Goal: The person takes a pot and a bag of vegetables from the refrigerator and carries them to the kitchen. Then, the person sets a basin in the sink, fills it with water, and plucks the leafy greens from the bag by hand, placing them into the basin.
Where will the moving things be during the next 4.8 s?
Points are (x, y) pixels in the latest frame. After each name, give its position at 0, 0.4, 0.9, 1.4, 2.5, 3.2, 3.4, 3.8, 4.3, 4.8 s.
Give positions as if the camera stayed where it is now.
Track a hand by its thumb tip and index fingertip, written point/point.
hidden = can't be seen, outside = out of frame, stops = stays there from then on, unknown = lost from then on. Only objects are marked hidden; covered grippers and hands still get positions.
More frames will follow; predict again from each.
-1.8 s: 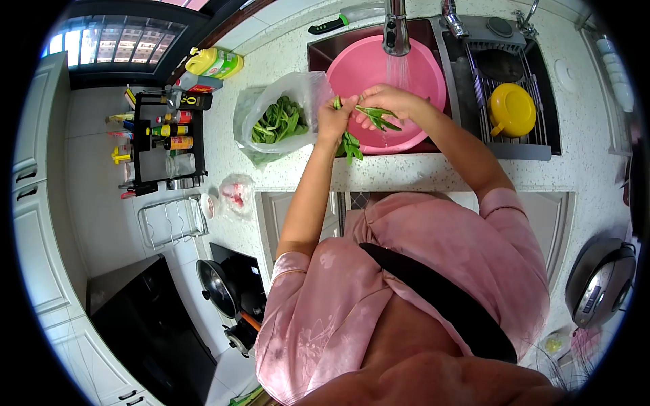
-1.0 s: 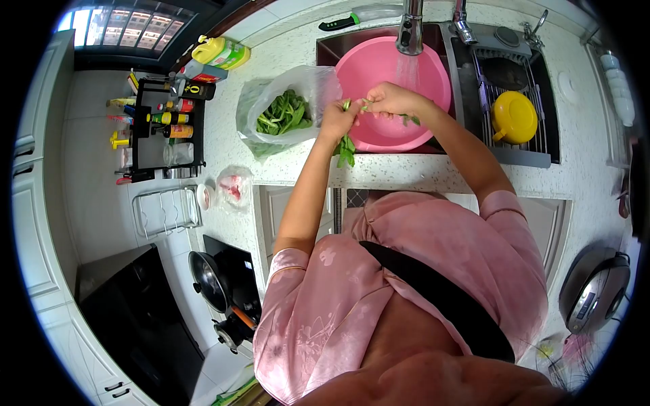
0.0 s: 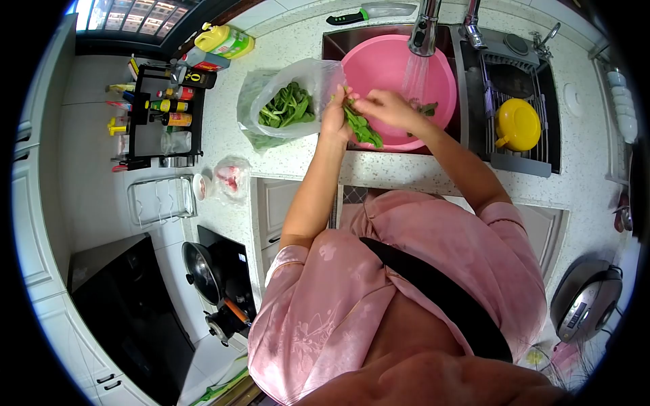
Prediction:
leafy green stalk: (360, 125) (372, 118) (375, 113) (371, 118) (387, 118) (374, 114) (376, 119) (382, 117) (384, 120) (377, 128)
left hand: (338, 85)/(349, 91) (321, 86)/(327, 85) (351, 82)/(352, 85) (362, 86)/(360, 94) (360, 90)/(362, 97) (352, 85)/(356, 93) (349, 84)/(353, 92) (352, 84)/(356, 90) (359, 86)/(361, 92) (293, 117)/(303, 128)
right hand: (363, 110)/(364, 101) (376, 113)/(370, 111) (374, 92)/(366, 91) (367, 89)/(366, 92) (369, 92)/(366, 99) (364, 91)/(363, 93) (360, 97)/(361, 98) (364, 95)/(364, 103) (365, 96)/(362, 100) (326, 99)/(324, 95)

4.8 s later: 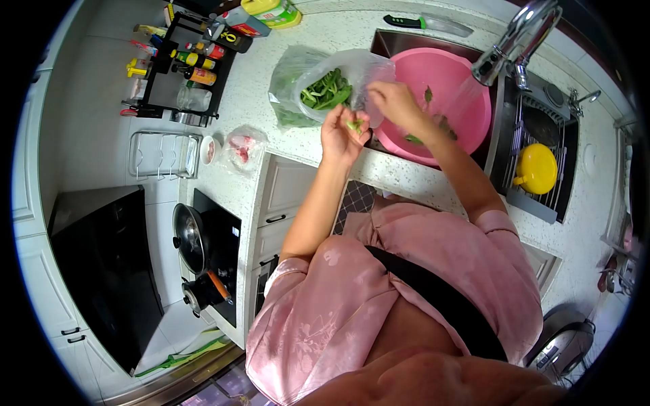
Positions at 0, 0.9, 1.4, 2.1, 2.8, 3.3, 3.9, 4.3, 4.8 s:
broad-leaved green stalk: hidden (409, 121) (480, 168) (428, 145) (424, 149) (439, 147) (450, 142) (425, 123) (403, 103)
left hand: (341, 104)/(349, 117) (384, 109)/(374, 91) (431, 85)/(427, 99) (412, 85)/(402, 96) (402, 84)/(395, 97) (396, 84)/(395, 91) (405, 84)/(403, 88) (383, 84)/(385, 96) (344, 131)/(352, 136)
right hand: (375, 94)/(372, 90) (379, 86)/(390, 105) (435, 88)/(437, 95) (409, 103)/(410, 105) (403, 104)/(405, 104) (402, 99)/(401, 109) (409, 94)/(409, 105) (415, 93)/(419, 89) (336, 83)/(331, 83)

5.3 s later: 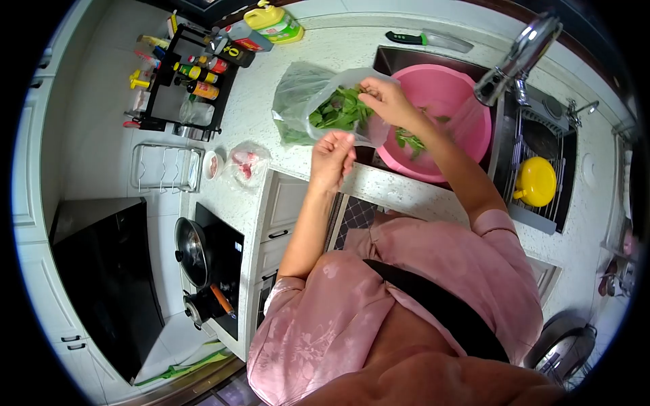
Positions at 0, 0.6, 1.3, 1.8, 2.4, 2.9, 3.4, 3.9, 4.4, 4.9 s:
long-stemmed leafy green stalk: (352, 103) (440, 136) (435, 155) (425, 162) (425, 167) (424, 164) (419, 153) stops
left hand: (352, 136)/(350, 139) (406, 97)/(406, 100) (437, 114)/(431, 122) (417, 124)/(412, 129) (407, 122)/(409, 126) (413, 126)/(414, 127) (407, 122)/(406, 126) (410, 119)/(405, 125) stops
right hand: (362, 96)/(360, 90) (442, 113)/(442, 116) (433, 119)/(431, 129) (422, 134)/(423, 140) (420, 139)/(419, 146) (417, 139)/(419, 141) (427, 122)/(425, 129) (414, 129)/(417, 134) (415, 128)/(418, 134) (411, 134)/(416, 135)

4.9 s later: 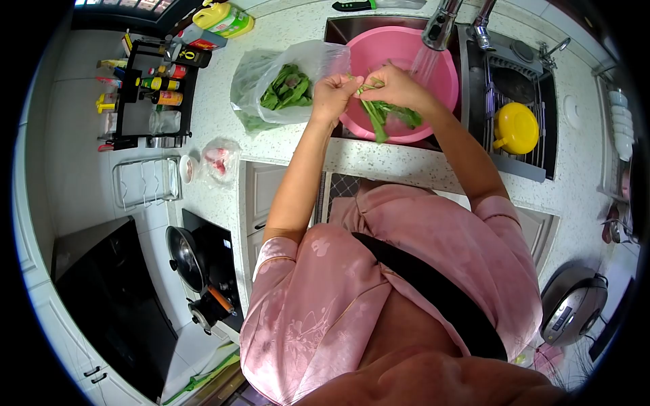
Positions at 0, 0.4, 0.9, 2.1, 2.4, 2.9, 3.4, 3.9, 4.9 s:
long-stemmed leafy green stalk: (376, 115) (378, 115) (371, 98) (311, 145) (307, 146) (318, 140) (341, 109) (339, 117) (342, 118)
left hand: (360, 76)/(354, 86) (358, 77)/(353, 88) (329, 74)/(332, 80) (283, 93)/(295, 88) (282, 93)/(295, 89) (286, 87)/(298, 85) (302, 80)/(313, 75) (340, 89)/(337, 94) (341, 93)/(337, 99)
right hand: (365, 95)/(371, 96) (362, 90)/(368, 92) (373, 66)/(368, 68) (392, 93)/(387, 85) (383, 87)/(380, 79) (369, 84)/(361, 76) (348, 109)/(345, 111) (354, 101)/(354, 101) (360, 106)/(358, 104)

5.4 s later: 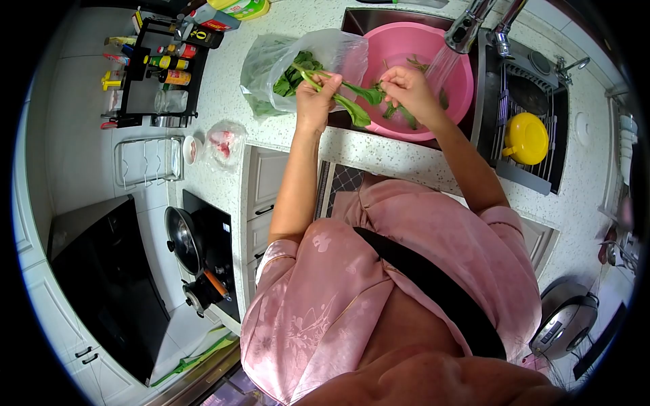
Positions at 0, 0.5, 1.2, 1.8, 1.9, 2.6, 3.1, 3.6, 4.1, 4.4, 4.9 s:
long-stemmed leafy green stalk: (343, 103) (363, 119) (364, 119) (366, 121) (366, 124) (373, 125) (340, 123) (379, 134) (374, 142) (351, 149) (308, 148)
left hand: (340, 78)/(337, 81) (366, 89)/(369, 94) (364, 86)/(369, 96) (372, 91)/(373, 102) (373, 95)/(373, 104) (359, 79)/(357, 85) (312, 76)/(326, 76) (358, 92)/(371, 89) (345, 89)/(355, 90) (326, 100)/(330, 97) (293, 104)/(266, 90)
right hand: (382, 86)/(382, 86) (368, 78)/(367, 76) (378, 92)/(378, 93) (374, 86)/(369, 83) (371, 90)/(369, 86) (370, 93)/(370, 94) (392, 72)/(387, 69) (372, 102)/(361, 91) (359, 104)/(355, 99) (324, 76)/(323, 76) (289, 84)/(282, 83)

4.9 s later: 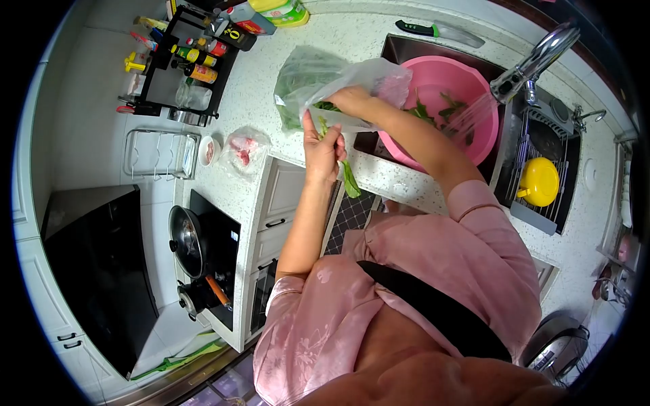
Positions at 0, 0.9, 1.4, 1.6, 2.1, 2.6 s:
long-stemmed leafy green stalk: (347, 174) (382, 174) (394, 169) (391, 167) (394, 173) (382, 176)
green leaf with thin stem: hidden (434, 137) (436, 158) (426, 149) (417, 148) (411, 153)
left hand: (341, 128)/(310, 107) (394, 122)/(395, 116) (414, 120)/(415, 121) (403, 118)/(406, 118) (385, 124)/(393, 118) (401, 132)/(397, 137)
right hand: (330, 103)/(322, 101) (431, 101)/(416, 110) (424, 137)/(416, 140) (427, 142)/(417, 136) (421, 153)/(417, 148) (417, 148)/(413, 143)

